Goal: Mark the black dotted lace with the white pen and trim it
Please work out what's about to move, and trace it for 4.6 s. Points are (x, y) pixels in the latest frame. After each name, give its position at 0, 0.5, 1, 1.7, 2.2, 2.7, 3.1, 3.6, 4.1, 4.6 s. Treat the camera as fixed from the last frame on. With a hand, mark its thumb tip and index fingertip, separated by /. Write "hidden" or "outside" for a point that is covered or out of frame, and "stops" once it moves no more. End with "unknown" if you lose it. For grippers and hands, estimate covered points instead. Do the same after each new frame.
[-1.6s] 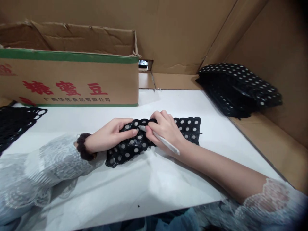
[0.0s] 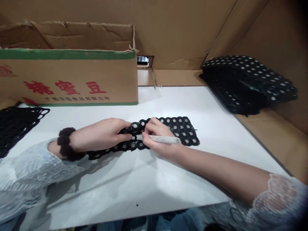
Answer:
white pen: (158, 139) (160, 137) (159, 138) (164, 134) (163, 121) (166, 123) (166, 127) (161, 134) (167, 126) (161, 139)
left hand: (133, 136)/(127, 139) (130, 143)/(121, 144) (133, 142)/(127, 145) (125, 142)/(121, 140) (133, 122)/(128, 123) (138, 126)/(136, 129) (138, 127)/(134, 133) (139, 127)/(134, 132) (140, 133)/(134, 132) (140, 129)/(133, 131)
right hand: (145, 134)/(150, 139) (146, 134)/(156, 143) (144, 134)/(154, 144) (150, 129)/(160, 140) (150, 117)/(154, 127) (152, 118)/(151, 128) (151, 121)/(154, 131) (148, 120)/(150, 129) (152, 124)/(157, 136) (148, 125)/(151, 132)

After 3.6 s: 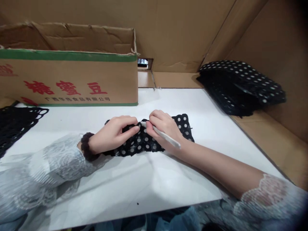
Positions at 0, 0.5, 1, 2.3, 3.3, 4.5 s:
white pen: (161, 134) (167, 127) (162, 139) (162, 139) (162, 129) (159, 128)
black dotted lace strip: (146, 138) (142, 139) (144, 135) (142, 136) (139, 132) (140, 131)
left hand: (140, 127)/(134, 132) (141, 134)/(135, 132) (141, 129)/(134, 131) (143, 138)/(135, 140) (129, 143)/(127, 143) (134, 140)/(129, 146)
right hand: (149, 121)/(150, 129) (153, 125)/(158, 136) (148, 125)/(151, 133) (146, 133)/(155, 140) (151, 132)/(154, 127) (150, 132)/(152, 129)

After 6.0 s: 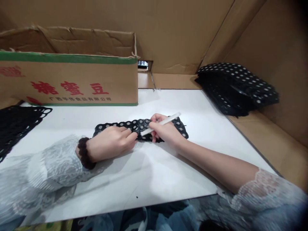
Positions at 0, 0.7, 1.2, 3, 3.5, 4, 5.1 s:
white pen: (161, 124) (165, 117) (167, 118) (168, 116) (168, 116) (170, 115) (170, 118)
black dotted lace strip: (140, 130) (142, 133) (142, 133) (135, 133) (135, 133) (138, 133) (142, 133)
left hand: (134, 142)/(127, 142) (139, 120)/(136, 120) (142, 119)/(142, 119) unknown
right hand: (151, 126)/(155, 123) (152, 120)/(157, 116) (154, 119)/(158, 118) (155, 116)/(157, 116) (154, 117)/(157, 116) (156, 116)/(157, 115) (156, 115)/(156, 122)

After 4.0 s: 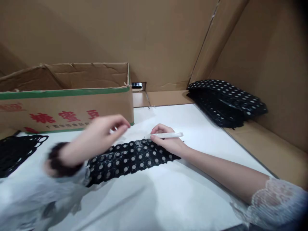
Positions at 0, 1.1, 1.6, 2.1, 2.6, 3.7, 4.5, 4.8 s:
white pen: (165, 135) (165, 138) (166, 138) (167, 139) (166, 138) (163, 144) (163, 148) (159, 155)
left hand: (130, 132)/(132, 132) (134, 146)/(142, 135) (131, 147)/(142, 138) (131, 148)/(142, 138) (131, 152)/(144, 140) (139, 146)/(139, 144) stops
right hand: (152, 137)/(153, 136) (151, 136)/(152, 143) (151, 137)/(153, 144) (151, 137)/(154, 144) (152, 137)/(154, 143) (148, 143)/(150, 148) (145, 145)/(151, 150) (143, 146)/(148, 148)

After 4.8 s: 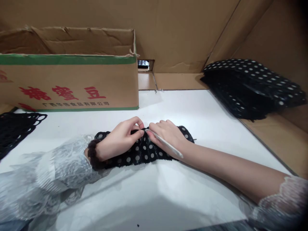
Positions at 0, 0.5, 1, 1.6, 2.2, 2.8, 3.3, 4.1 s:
white pen: (165, 143) (184, 128) (172, 134) (168, 134) (166, 127) (166, 134) (167, 133) (173, 133)
left hand: (144, 131)/(143, 131) (144, 130)/(144, 128) (147, 143)/(135, 142) (143, 140)/(136, 142) (145, 142)/(134, 139) (135, 152)/(130, 145) (134, 152)/(131, 155) (136, 149)/(136, 150)
right hand: (148, 132)/(153, 135) (160, 123)/(164, 132) (153, 134)/(162, 144) (149, 135)/(157, 143) (156, 125)/(157, 130) (152, 139)/(158, 140) (156, 139)/(160, 137) (160, 138)/(165, 138)

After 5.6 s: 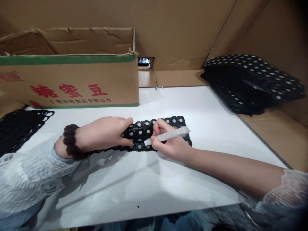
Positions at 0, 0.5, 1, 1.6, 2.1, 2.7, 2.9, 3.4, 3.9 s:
white pen: (167, 136) (172, 114) (174, 120) (170, 120) (175, 124) (168, 131) (172, 127) (173, 125) (170, 133)
black dotted lace strip: (138, 137) (142, 135) (145, 139) (144, 140) (145, 141) (148, 143) (146, 141) (144, 136) (145, 145)
left hand: (133, 142)/(127, 132) (134, 143)/(133, 124) (147, 125)/(144, 127) (145, 128)/(143, 128) (151, 137)/(138, 133) (151, 135)/(144, 136) (149, 133)/(141, 131) (145, 143)/(136, 128) (149, 139)/(138, 143)
right hand: (154, 137)/(162, 135) (160, 115)/(163, 114) (160, 120)/(164, 119) (159, 119)/(163, 118) (160, 125)/(165, 124) (156, 129)/(158, 129) (160, 125)/(164, 125) (161, 129)/(165, 128) (156, 134)/(160, 134)

